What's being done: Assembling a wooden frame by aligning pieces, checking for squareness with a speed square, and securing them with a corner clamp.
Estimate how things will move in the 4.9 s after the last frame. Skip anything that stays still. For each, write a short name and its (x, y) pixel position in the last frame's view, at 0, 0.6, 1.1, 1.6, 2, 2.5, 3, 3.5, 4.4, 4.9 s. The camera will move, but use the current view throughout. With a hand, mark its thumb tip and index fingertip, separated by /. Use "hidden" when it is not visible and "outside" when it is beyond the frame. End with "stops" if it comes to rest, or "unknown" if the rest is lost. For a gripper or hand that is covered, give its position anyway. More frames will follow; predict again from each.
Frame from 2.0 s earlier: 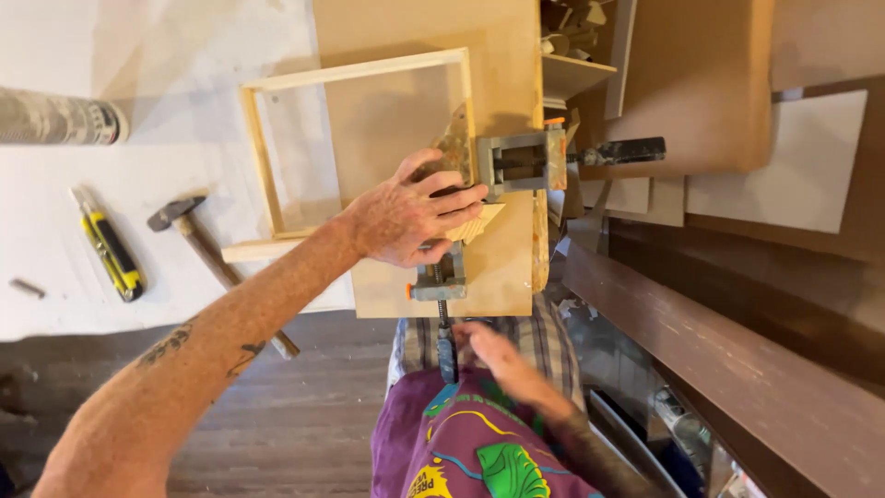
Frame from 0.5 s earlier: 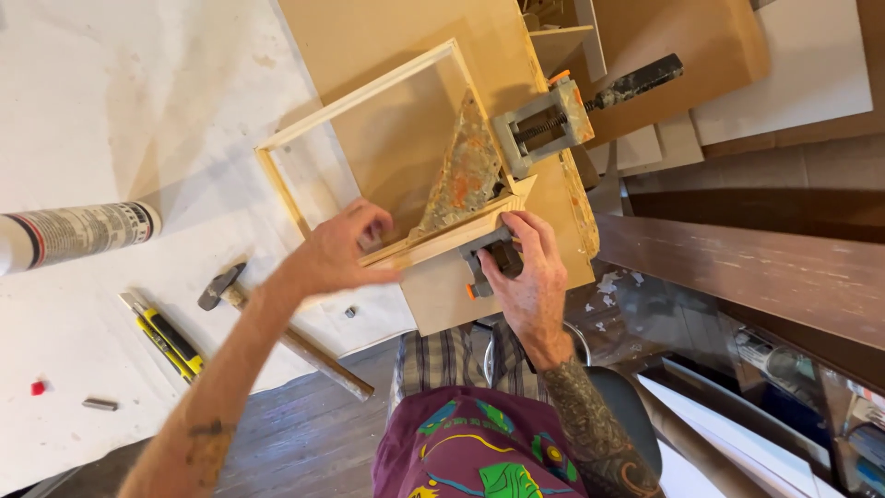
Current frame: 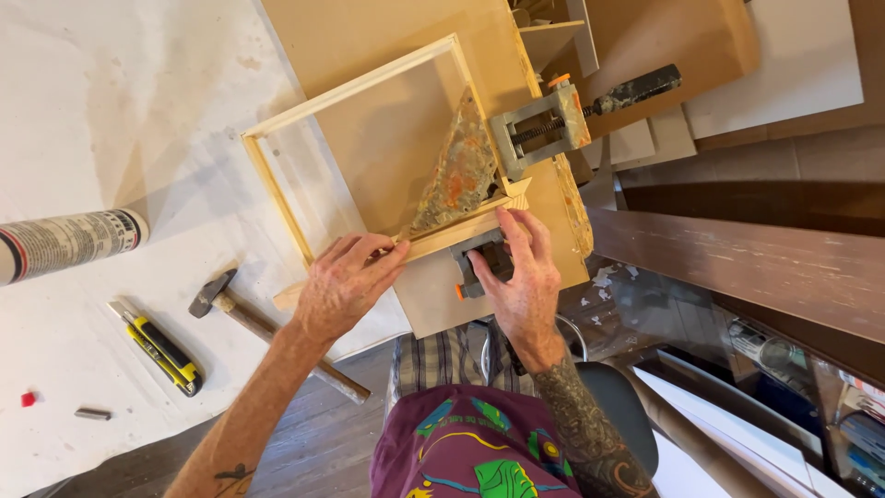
mitred wooden moulding strip: (409, 250) (404, 252) (406, 254) (399, 239) (387, 248) (392, 245) (388, 248) (389, 245) (383, 255) (383, 255)
black clamp screw handle: (520, 358) (520, 358) (520, 358) (520, 358) (520, 358) (520, 358) (520, 358) (520, 358) (496, 351) (500, 341)
left hand: (399, 261)/(405, 247) (376, 253)/(385, 241) (374, 254)/(381, 242) (489, 224)/(495, 203) (492, 210)/(495, 206) (486, 212)/(485, 219) (491, 211)/(488, 215) (491, 214)/(483, 218) (484, 217)/(480, 217) (491, 220)/(486, 215)
right hand: (474, 250)/(500, 211) (474, 247)/(504, 208) (477, 247)/(503, 208) (474, 241)/(505, 207) (509, 66)/(482, 47) (463, 41)/(441, 40) (654, 114)/(649, 91) (653, 113)/(672, 67) (499, 343)/(487, 332) (467, 352)/(509, 361)

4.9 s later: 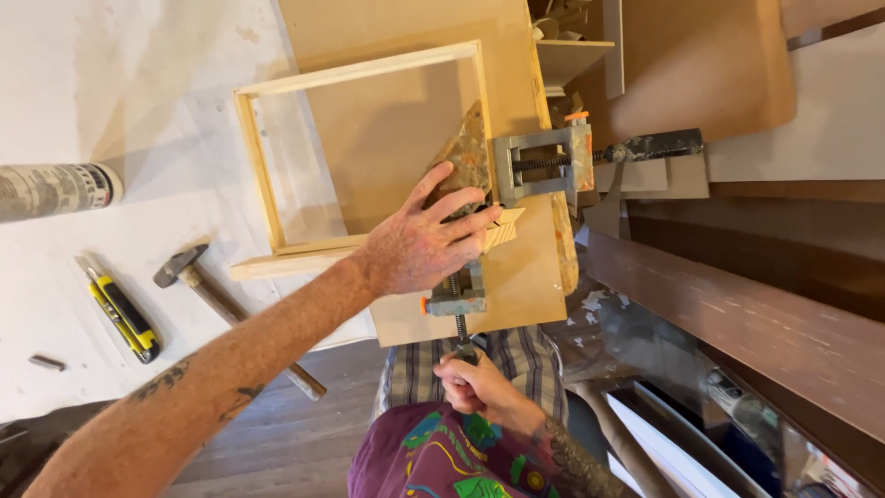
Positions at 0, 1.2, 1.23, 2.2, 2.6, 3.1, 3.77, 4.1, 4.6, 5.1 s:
light wooden rectangular frame: (371, 147) (371, 147) (371, 147) (371, 147) (371, 147) (371, 147) (372, 154) (379, 153) (381, 150) (409, 154)
mitred wooden moulding strip: (357, 253) (357, 253) (357, 253) (357, 253) (357, 253) (357, 253) (392, 264) (394, 265) (404, 262) (421, 267)
black clamp screw handle: (467, 365) (469, 361) (469, 361) (469, 361) (496, 370) (490, 365) hidden hidden hidden hidden
black paint-flecked clamp screw handle: (662, 144) (656, 149) (656, 146) (653, 126) stops
left hand: (478, 241)/(474, 234) (476, 240)/(471, 233) (476, 240)/(471, 233) (470, 231)/(471, 233) (475, 238)/(468, 244) (476, 238)/(462, 237) (371, 254)/(372, 237) (366, 257)/(379, 244) (368, 256)/(379, 243) (487, 263)/(514, 217)
right hand: (432, 369)/(473, 386) (628, 170)/(646, 149) (626, 169)/(645, 149) (604, 158)/(633, 101) (510, 354)/(475, 378) (469, 361)/(499, 332) (463, 272)/(496, 234) (468, 274)/(490, 240) (474, 274)/(491, 241) (479, 268)/(501, 240)

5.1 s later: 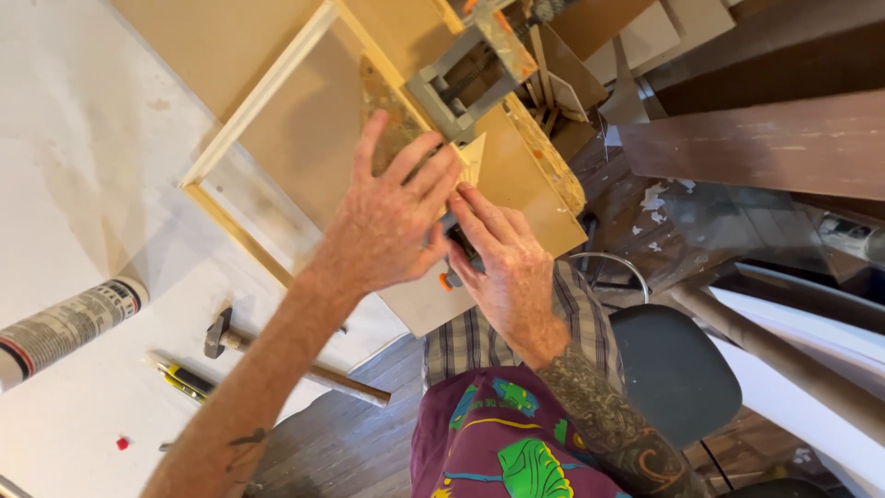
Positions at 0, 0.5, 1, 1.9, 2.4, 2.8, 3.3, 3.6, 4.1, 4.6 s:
left hand: (453, 224)/(458, 165) (441, 215)/(461, 157) (436, 212)/(462, 165) (427, 216)/(446, 171) (429, 210)/(443, 182) (436, 221)/(433, 188) (436, 213)/(458, 169) stops
right hand: (449, 232)/(453, 195) (453, 231)/(455, 193) (454, 233)/(458, 195) (452, 168)/(468, 172) (456, 155)/(479, 136) (460, 160)/(469, 162) (479, 196)/(472, 167) (480, 188)/(472, 164) (513, 194)/(536, 190) (553, 325)/(552, 292)

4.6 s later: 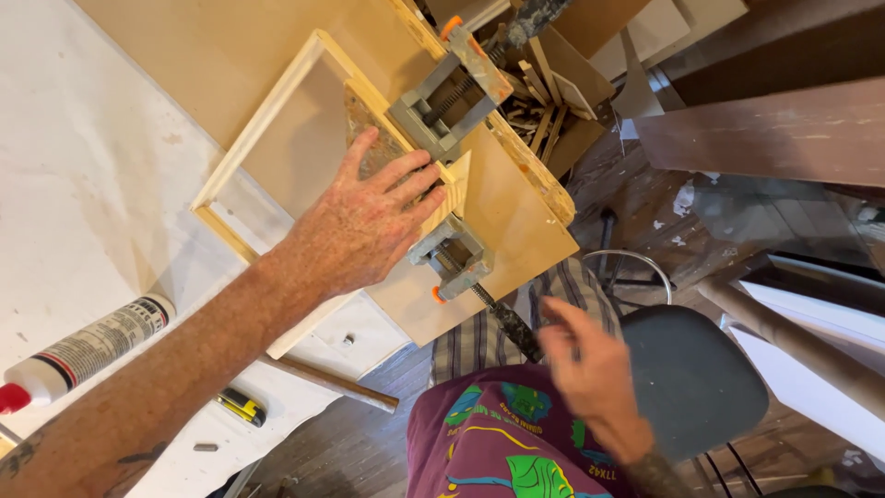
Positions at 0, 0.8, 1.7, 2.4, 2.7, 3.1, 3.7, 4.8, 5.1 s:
black paint-flecked clamp screw handle: (536, 18) (536, 18) (536, 18) outside (565, 4) (553, 7) outside outside outside
left hand: (422, 232)/(439, 191) (418, 233)/(440, 189) (409, 234)/(431, 197) (411, 229)/(426, 203) (418, 223)/(422, 206) (420, 229)/(422, 189) (430, 229)/(430, 223) (531, 329)/(492, 307) (516, 380)/(456, 372)
right hand: (547, 335)/(547, 301) (499, 322)/(494, 313) (479, 343)/(511, 318) (562, 69)/(597, 17) (545, 55)/(575, 41) (530, 52)/outside (544, 44)/outside (453, 179)/(437, 170) (520, 295)/(505, 298)

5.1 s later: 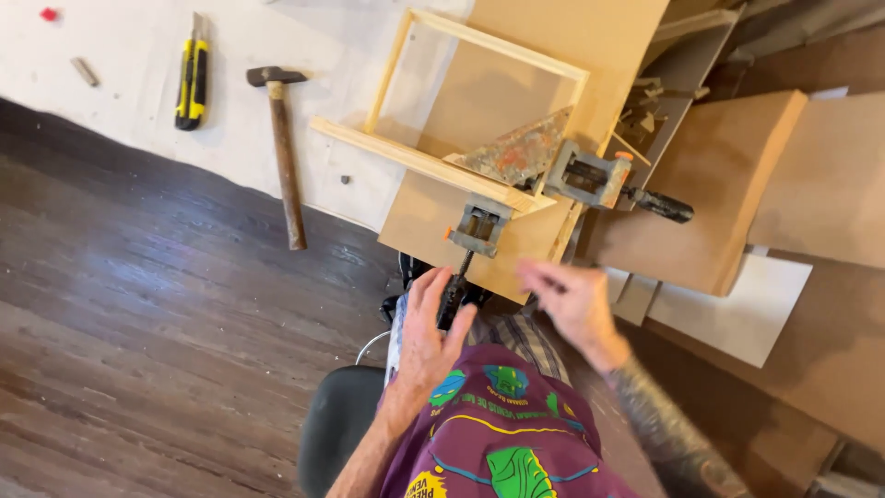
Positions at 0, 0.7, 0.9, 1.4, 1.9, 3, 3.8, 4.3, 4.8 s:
small stack of metal V-nails: (346, 180) (346, 180) (343, 192) (333, 228) (294, 250) (310, 257) (280, 261) (301, 254) (303, 252)
left hand: (467, 308)/(449, 269) (351, 283)/(297, 230) (345, 197)/(343, 167) (332, 236)/(334, 221) (305, 266)/(320, 249) (303, 255)/(319, 257) (286, 260)/(303, 267) (299, 251)/(313, 262) (299, 248)/(319, 252)
right hand: (522, 278)/(516, 270) (358, 230)/(369, 214) (364, 261)/(374, 286) (319, 258)/(326, 233) (289, 254)/(281, 240) (326, 269)/(323, 273) (282, 263)/(269, 255) (306, 253)/(303, 246) (302, 260)/(304, 246)

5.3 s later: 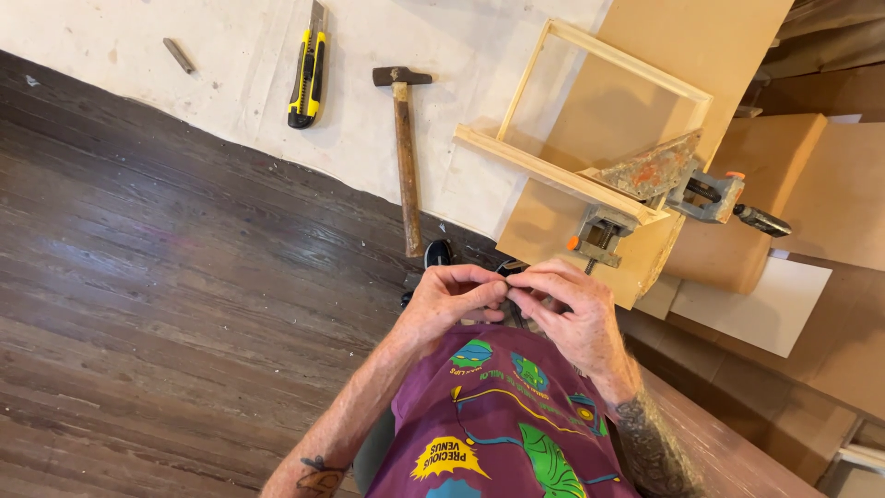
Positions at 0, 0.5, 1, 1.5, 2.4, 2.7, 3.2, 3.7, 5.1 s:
wooden-handled hammer: (407, 160) (407, 160) (407, 160) (407, 160) (407, 160) (407, 160) (407, 160) (457, 161) (653, 165)
small stack of metal V-nails: (506, 284) (503, 293) (482, 235) (466, 191) stops
single tiny metal V-nail: hidden hidden (554, 265) (546, 265) (512, 282) (457, 304) (381, 300) (434, 299) hidden
left hand: (502, 289)/(504, 284) (506, 294)/(508, 295) (461, 219)/(462, 222) (511, 260)/(513, 257) (453, 274)/(444, 296) (453, 311)/(454, 298) (383, 305)/(382, 300) (432, 306)/(430, 303) (653, 221)/(652, 218)
right hand: (513, 291)/(509, 283) (507, 303)/(507, 294) (558, 272)/(555, 273) (551, 271)/(546, 272) (519, 282)/(508, 286) (464, 308)/(462, 306) (419, 273)/(445, 251) (459, 226)/(456, 253) (669, 211)/(675, 205)

